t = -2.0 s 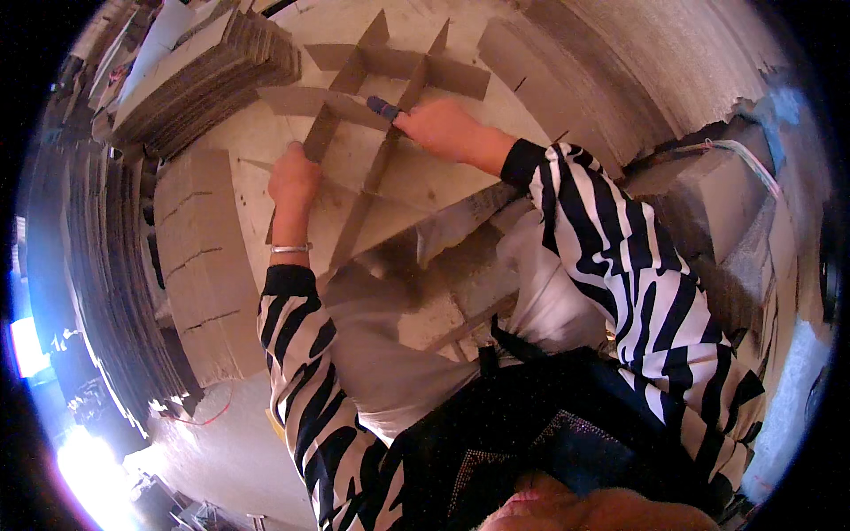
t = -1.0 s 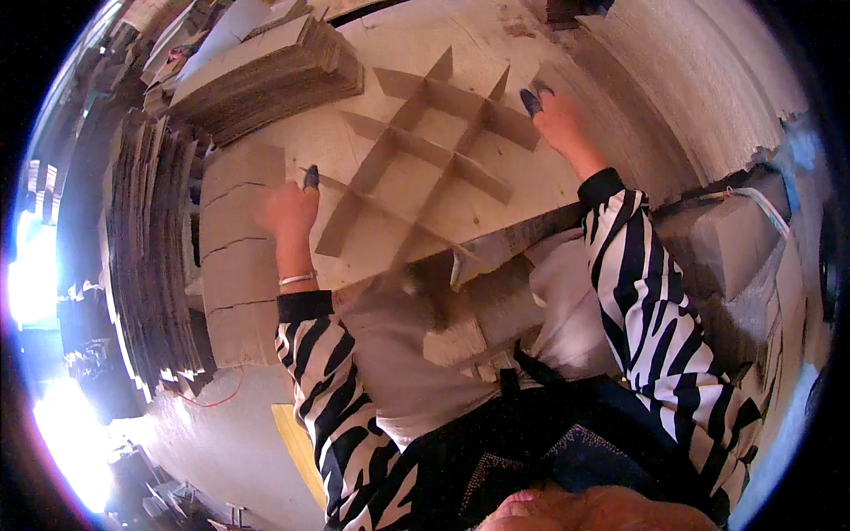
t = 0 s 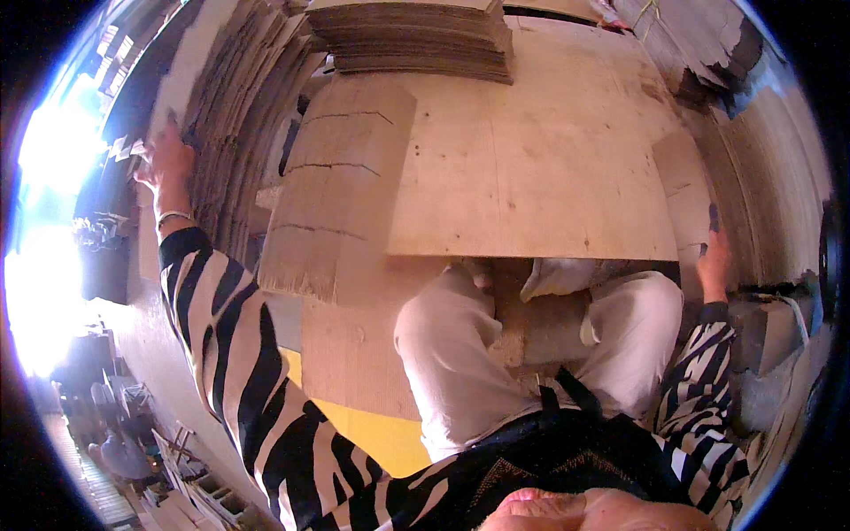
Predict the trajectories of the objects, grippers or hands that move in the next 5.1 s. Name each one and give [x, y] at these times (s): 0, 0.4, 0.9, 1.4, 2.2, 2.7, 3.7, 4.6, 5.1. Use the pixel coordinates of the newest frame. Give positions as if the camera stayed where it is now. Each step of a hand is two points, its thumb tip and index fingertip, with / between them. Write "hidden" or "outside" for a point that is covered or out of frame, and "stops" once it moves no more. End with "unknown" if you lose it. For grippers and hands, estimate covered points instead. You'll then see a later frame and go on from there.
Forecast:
short slotted cardboard strip: [684, 192] [672, 173] [693, 164] [527, 126] [548, 150] [528, 151] [537, 167] [599, 144] [599, 144]
long slotted cardboard strip: hidden [344, 194] [348, 170] [512, 199] [525, 238] [533, 230] [538, 232] [534, 217] [534, 217]
long slotted cardboard strip: hidden hidden hidden [364, 177] [364, 177] [381, 172] [469, 193] [527, 168] [473, 181]
short slotted cardboard strip: hidden hidden hidden hidden hidden hidden [679, 208] [662, 174] [506, 161]
left hand: [174, 143]/[170, 115] [284, 122]/[281, 109] [391, 160]/[385, 148] [491, 205]/[500, 203] [369, 165]/[357, 144] [370, 160]/[366, 151] [454, 172]/[458, 166] [463, 220]/[455, 201] [445, 187]/[442, 177]
right hand: [710, 252]/[714, 224] [666, 199]/[671, 183] [705, 216]/[705, 207] [564, 190]/[556, 173] [575, 201]/[568, 186] [564, 207]/[549, 186] [561, 201]/[550, 189] [671, 198]/[673, 178] [553, 194]/[548, 171]

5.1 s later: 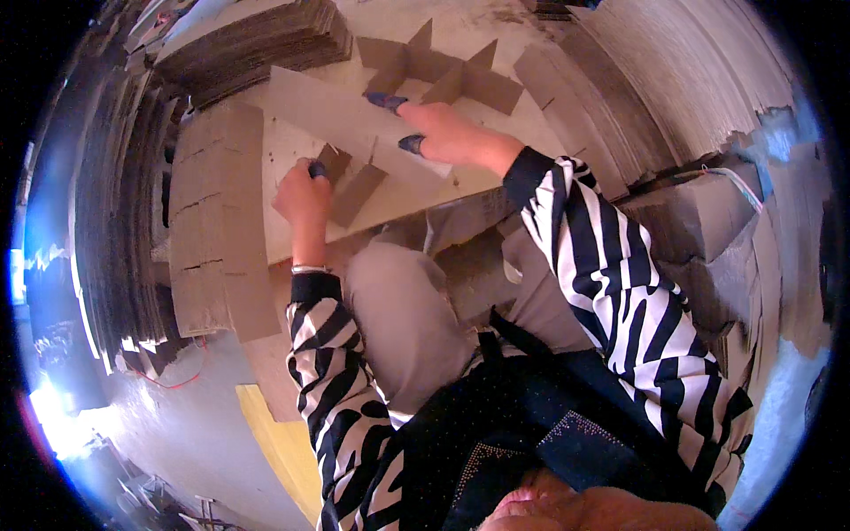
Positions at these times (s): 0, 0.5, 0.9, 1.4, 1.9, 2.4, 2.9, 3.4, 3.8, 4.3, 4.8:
long slotted cardboard strip: [372, 179] [372, 179] [372, 179] [427, 128] [382, 168] stops
long slotted cardboard strip: [335, 159] [336, 132] [362, 101] [360, 110] [361, 109] [358, 114] [367, 103] [335, 134] stops
short slotted cardboard strip: [356, 126] [350, 130] [359, 141] [354, 146] [362, 150] [356, 164] [364, 175] [346, 191] [351, 194] [345, 193] [352, 189]
short slotted cardboard strip: hidden hidden hidden hidden hidden [570, 118] [557, 109] [391, 88] [383, 84] [381, 107] [370, 99]
left hand: [313, 176]/[309, 166] [329, 178]/[317, 160] [343, 174]/[330, 157] [373, 198]/[372, 193] [318, 173]/[316, 144] [303, 178]/[306, 160] [328, 152]/[316, 133] [312, 163]/[312, 147] [319, 164]/[316, 136] [313, 163]/[312, 141] [311, 161]/[310, 140]
right hand: [418, 141]/[405, 119] [411, 132]/[384, 114] [413, 151]/[389, 136] [434, 181]/[408, 163] [446, 186]/[416, 163] [429, 194]/[409, 176] [588, 151]/[588, 129] [440, 93]/[442, 81] [453, 93]/[444, 73] [427, 112]/[417, 92] [435, 137]/[416, 119]

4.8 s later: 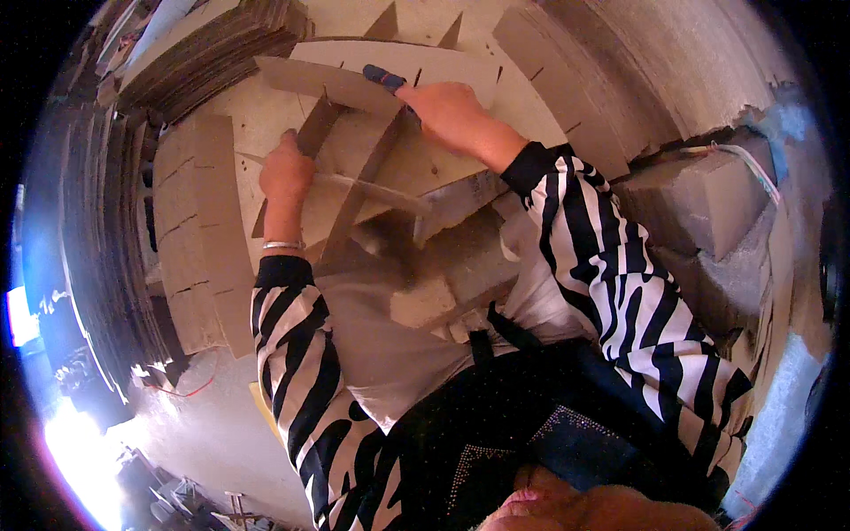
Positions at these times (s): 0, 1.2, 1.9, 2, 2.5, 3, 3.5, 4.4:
long slotted cardboard strip: [316, 127] [308, 141] [347, 177] [338, 173] hidden hidden hidden hidden
short slotted cardboard strip: [339, 182] [325, 202] hidden hidden hidden hidden hidden hidden
short slotted cardboard strip: [348, 88] [359, 123] hidden hidden hidden hidden hidden hidden
short slotted cardboard strip: [405, 66] [368, 86] [364, 81] [364, 81] [360, 77] [343, 68] [290, 93] [316, 122]
long slotted cardboard strip: hidden hidden hidden hidden [168, 255] [168, 255] [227, 182] [352, 208]
left hand: [293, 159]/[289, 137] [264, 173]/[252, 162] [324, 183]/[323, 159] [300, 195]/[299, 169] unknown
right hand: [421, 119]/[398, 103] [438, 87]/[434, 73] [457, 49]/[448, 36] [459, 49]/[451, 36] [449, 97]/[442, 87] [451, 106]/[438, 93] [421, 119]/[402, 107] [416, 139]/[395, 126]

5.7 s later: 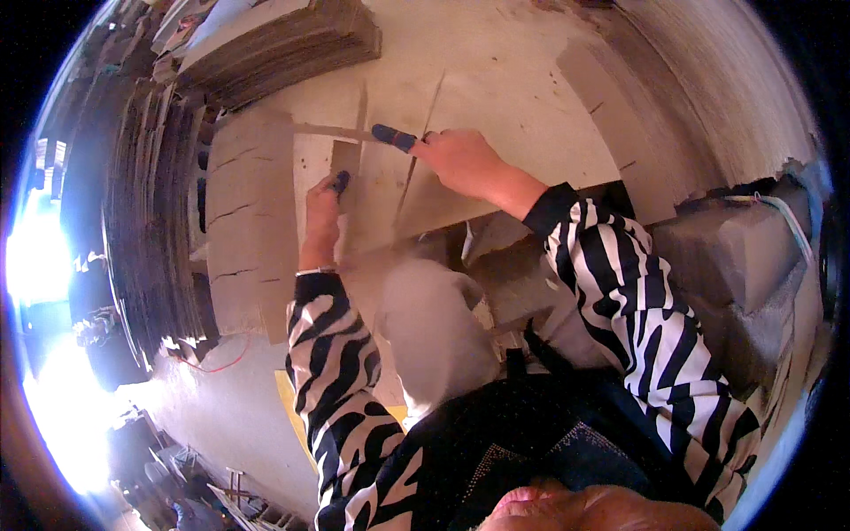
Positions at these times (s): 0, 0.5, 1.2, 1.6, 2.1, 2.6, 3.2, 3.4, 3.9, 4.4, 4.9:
short slotted cardboard strip: [365, 135] [403, 112] [424, 89] stops
long slotted cardboard strip: [404, 192] [421, 190] [359, 205] [359, 205] [359, 205] [426, 139] [388, 187] stops
long slotted cardboard strip: [345, 179] [366, 182] [371, 144] [339, 173] [352, 147] [360, 134] [370, 125] [376, 127] [374, 115] [353, 140] [344, 158]
short slotted cardboard strip: hidden [610, 122] [585, 97] [372, 134] [366, 153] [361, 158] [373, 166] [380, 165] [388, 182] [365, 209] [355, 213]
short slotted cardboard strip: hidden hidden hidden hidden hidden hidden hidden hidden [577, 96] [385, 85] [390, 121]
short slotted cardboard strip: hidden hidden hidden hidden hidden hidden hidden hidden hidden [415, 30] [398, 70]
left hand: [331, 188]/[338, 177] [341, 181]/[346, 169] [319, 233]/[314, 215] [327, 206]/[313, 190] [339, 181]/[327, 172] [388, 212]/[386, 202] [331, 191]/[327, 170] [335, 190]/[336, 162] [334, 158]/[323, 133] [330, 178]/[326, 158] [328, 183]/[324, 166]
right hand: [435, 159]/[416, 149] [469, 140]/[455, 127] [630, 128]/[629, 109] [416, 141]/[414, 120] [411, 151]/[393, 133] [421, 178]/[407, 167] [441, 191]/[410, 171] [442, 189]/[419, 176] [610, 152]/[617, 129] [466, 82]/[468, 58] [455, 100]/[447, 79]

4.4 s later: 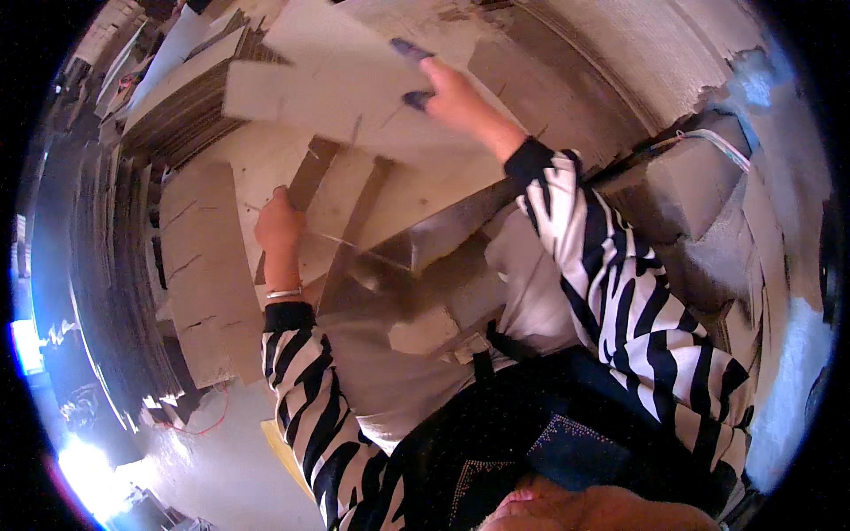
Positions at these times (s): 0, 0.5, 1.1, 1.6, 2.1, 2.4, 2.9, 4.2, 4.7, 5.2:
long slotted cardboard strip: [311, 170] [304, 190] [296, 189] [296, 190] [286, 202] [286, 202] [286, 202] [337, 204] [53, 321] hidden
short slotted cardboard strip: [332, 239] [324, 244] [317, 242] [314, 242] [313, 233] [313, 233] [313, 233] hidden hidden hidden
short slotted cardboard strip: [339, 109] [347, 146] [332, 148] [328, 155] [341, 153] [336, 155] [333, 153] hidden hidden hidden
short slotted cardboard strip: [365, 50] [349, 94] [335, 120] [337, 131] [511, 96] [501, 101] [483, 110] [483, 110] [483, 110] [472, 82]
left hand: [292, 212]/[284, 192] [290, 217]/[283, 201] [289, 213]/[281, 209] [283, 218]/[274, 207] [334, 177]/[328, 159] [344, 210]/[341, 205] [337, 205]/[332, 195] [354, 209]/[345, 194] [64, 316]/[47, 295] [140, 328]/[118, 310]
right hand: [420, 96]/[420, 72] [411, 115]/[401, 95] [402, 143]/[379, 127] [399, 135]/[379, 121] [494, 57]/[500, 39] [452, 105]/[438, 89] [406, 172]/[394, 164] [397, 148]/[390, 146] [561, 145]/[557, 114] [558, 109]/[555, 95]

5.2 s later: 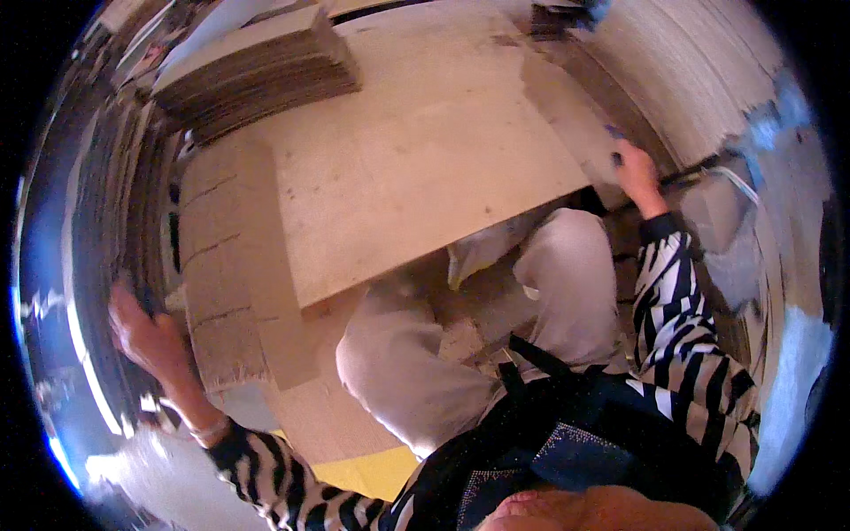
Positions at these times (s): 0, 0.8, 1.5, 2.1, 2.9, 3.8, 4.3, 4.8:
short slotted cardboard strip: [574, 122] [357, 150] [361, 185] [354, 162] [344, 161] [363, 162] [365, 162] [393, 165]
long slotted cardboard strip: [232, 259] [281, 213] [392, 251] [399, 255] [393, 228] [403, 229] [398, 227] [396, 238]
long slotted cardboard strip: hidden hidden [223, 264] [223, 264] [314, 221] [322, 224] [337, 213] [360, 218]
left hand: [150, 297]/[126, 269] [288, 223]/[281, 219] [389, 220]/[389, 218] [252, 240]/[236, 225] [315, 223]/[319, 223] [315, 220]/[318, 217] [323, 221]/[323, 217] [298, 304]/[292, 285]
right hand: [623, 161]/[622, 148] [452, 187]/[443, 180] [437, 194]/[424, 188] [443, 191]/[426, 180] [427, 185]/[409, 177] [437, 188]/[417, 180] [431, 188]/[419, 180] [445, 182]/[440, 163]

